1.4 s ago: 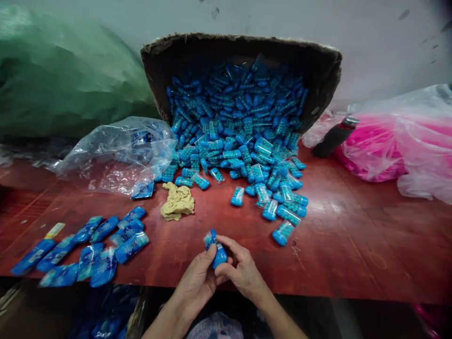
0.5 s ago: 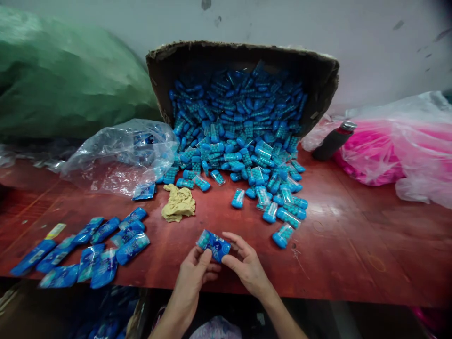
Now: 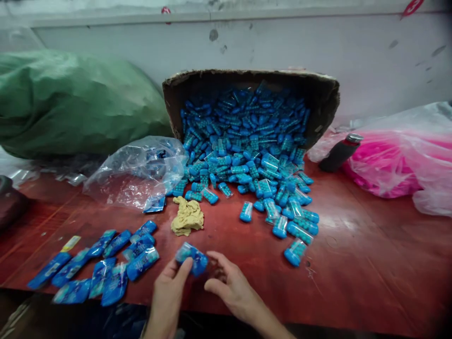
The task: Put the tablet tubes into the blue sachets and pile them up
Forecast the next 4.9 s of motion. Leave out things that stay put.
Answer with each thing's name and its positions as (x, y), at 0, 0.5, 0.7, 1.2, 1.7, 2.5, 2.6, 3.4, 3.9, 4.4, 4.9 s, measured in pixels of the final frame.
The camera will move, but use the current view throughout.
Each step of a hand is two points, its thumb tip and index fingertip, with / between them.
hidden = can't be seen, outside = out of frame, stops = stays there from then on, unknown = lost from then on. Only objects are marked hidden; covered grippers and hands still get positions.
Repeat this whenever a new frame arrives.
tablet tube in blue sachet: (192, 259) hidden hidden hidden hidden hidden hidden hidden hidden hidden (119, 252)
crumpled yellow cloth: (187, 217) (187, 217) (182, 219) (182, 220) (193, 212) (186, 210) (186, 210) (186, 210) (191, 215) (187, 215) (199, 221)
left hand: (192, 257)/(191, 253) (173, 244)/(164, 229) (161, 224)/(161, 217) (166, 236)/(167, 233) (193, 214)/(190, 203) unknown
right hand: (205, 281)/(205, 256) (197, 221)/(197, 222) (189, 212)/(189, 212) (154, 195)/(152, 191) (189, 196)/(187, 192) (239, 184)/(233, 173) (241, 184)/(235, 172) (266, 214)/(260, 201) (242, 238)/(235, 224) (191, 219)/(188, 217) (211, 220)/(208, 224)

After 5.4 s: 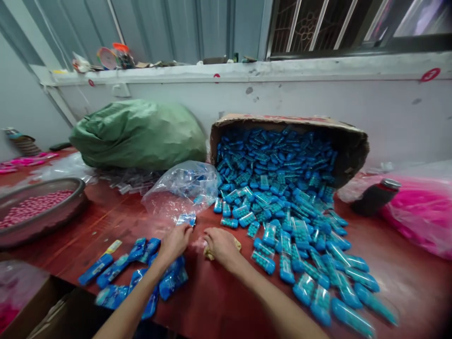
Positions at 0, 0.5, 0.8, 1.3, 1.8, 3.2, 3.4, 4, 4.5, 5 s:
stack of blue sachets: hidden (185, 221) (183, 221) (197, 241) (215, 250) (251, 276) (254, 277) (251, 275) (245, 266) (247, 273)
left hand: (189, 229)/(192, 229) (181, 214)/(184, 208) (176, 211)/(180, 205) (194, 242)/(196, 240) (212, 247)/(211, 245) (246, 264)/(247, 271) (246, 263)/(245, 268) (243, 262)/(243, 269) (241, 263)/(240, 251) (242, 292)/(246, 279)
right hand: (206, 237)/(205, 242) (187, 226)/(190, 220) (187, 225)/(189, 218) (201, 240)/(204, 237) (220, 245)/(218, 239) (253, 267)/(247, 263) (259, 267)/(252, 263) (252, 269)/(248, 264) (249, 262)/(246, 259) (263, 291)/(254, 280)

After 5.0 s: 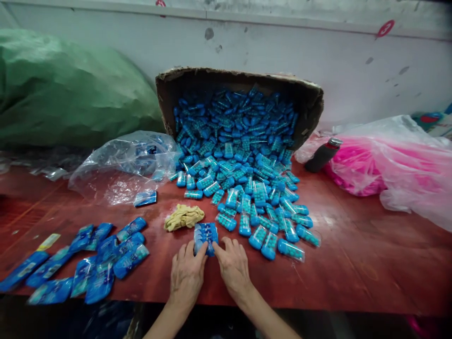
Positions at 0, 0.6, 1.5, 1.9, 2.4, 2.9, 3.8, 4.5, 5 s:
blue-capped tablet tube: (226, 221) (226, 221) (226, 221) (225, 222) (230, 229) (228, 229) (223, 267) stops
left hand: (202, 254)/(207, 242) (206, 257)/(203, 253) (207, 253)/(207, 261) (199, 255)/(197, 274) (208, 256)/(207, 258) (199, 254)/(200, 267) (196, 252)/(195, 266) stops
right hand: (222, 248)/(213, 241) (222, 258)/(212, 256) (214, 253)/(211, 266) (227, 226)/(227, 224) (213, 250)/(213, 236) (225, 234)/(223, 225) (224, 272)/(217, 256) (223, 276)/(215, 258) (224, 275)/(213, 261)

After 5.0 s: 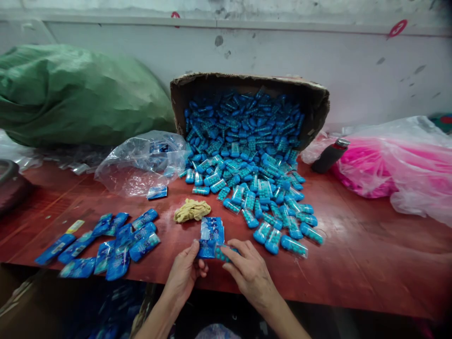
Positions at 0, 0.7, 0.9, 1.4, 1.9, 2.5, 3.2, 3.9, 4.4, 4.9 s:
blue sachet: (207, 248) (212, 251) (210, 251) (209, 251) (214, 256) (218, 260) (159, 237) (104, 216) stops
blue-capped tablet tube: (227, 253) (227, 255) (225, 254) (220, 254) (220, 264) (221, 264) (158, 238) (104, 216) stops
blue sachet: hidden hidden hidden hidden hidden hidden hidden (209, 236) (212, 246) (214, 245)
left hand: (201, 241)/(203, 253) (210, 246)/(211, 253) (213, 246)/(211, 247) (211, 246)/(213, 252) (214, 249)/(222, 246) (220, 260)/(227, 260) (98, 249)/(133, 227) (210, 239)/(204, 233) (215, 241)/(213, 245) (220, 239)/(217, 246)
right hand: (228, 262)/(218, 248) (225, 263)/(221, 248) (223, 261)/(220, 248) (230, 259)/(222, 244) (221, 281)/(226, 238) (222, 276)/(218, 248) (221, 247)/(217, 233) (218, 239)/(213, 237) (216, 240)/(215, 246) (222, 242)/(220, 251)

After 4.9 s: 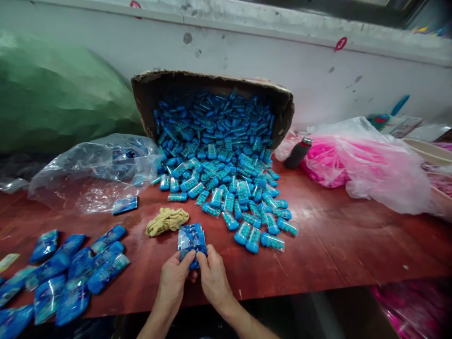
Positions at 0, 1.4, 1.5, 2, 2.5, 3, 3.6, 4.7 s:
blue-capped tablet tube: (230, 220) (230, 220) (230, 220) (224, 231) (213, 251) (207, 258) stops
left hand: (198, 249)/(196, 257) (193, 259)/(196, 264) (193, 259)/(193, 269) (187, 255)/(186, 268) (184, 254)/(184, 263) (182, 252)/(183, 262) (180, 252)/(182, 263) (180, 252)/(182, 267)
right hand: (200, 252)/(199, 262) (199, 258)/(201, 240) (200, 259)/(200, 240) (224, 239)/(223, 226) (212, 265)/(205, 244) (210, 271)/(201, 253) stops

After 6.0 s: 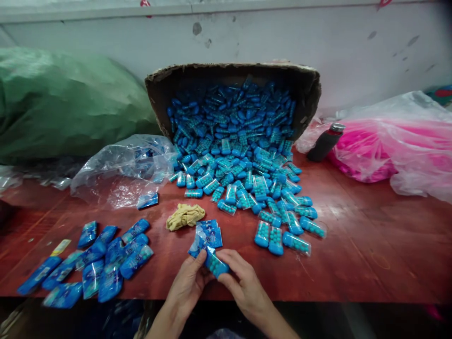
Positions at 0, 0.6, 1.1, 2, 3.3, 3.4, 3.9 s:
blue sachet: (199, 249) (206, 248) (210, 249) (214, 258) (213, 263) (214, 265) (200, 259)
blue-capped tablet tube: (217, 266) (216, 260) (218, 260) (218, 267) (216, 265) (216, 267) (203, 260)
left hand: (209, 251)/(211, 251) (212, 251)/(213, 253) (213, 253)/(216, 253) (214, 259)/(222, 254) (216, 258)/(219, 260) (216, 259)/(219, 263) (206, 257)/(209, 254)
right hand: (219, 275)/(212, 257) (220, 271)/(219, 259) (224, 269)/(220, 253) (219, 294)/(220, 242) (223, 279)/(224, 243) (222, 277)/(224, 241) (220, 273)/(218, 247)

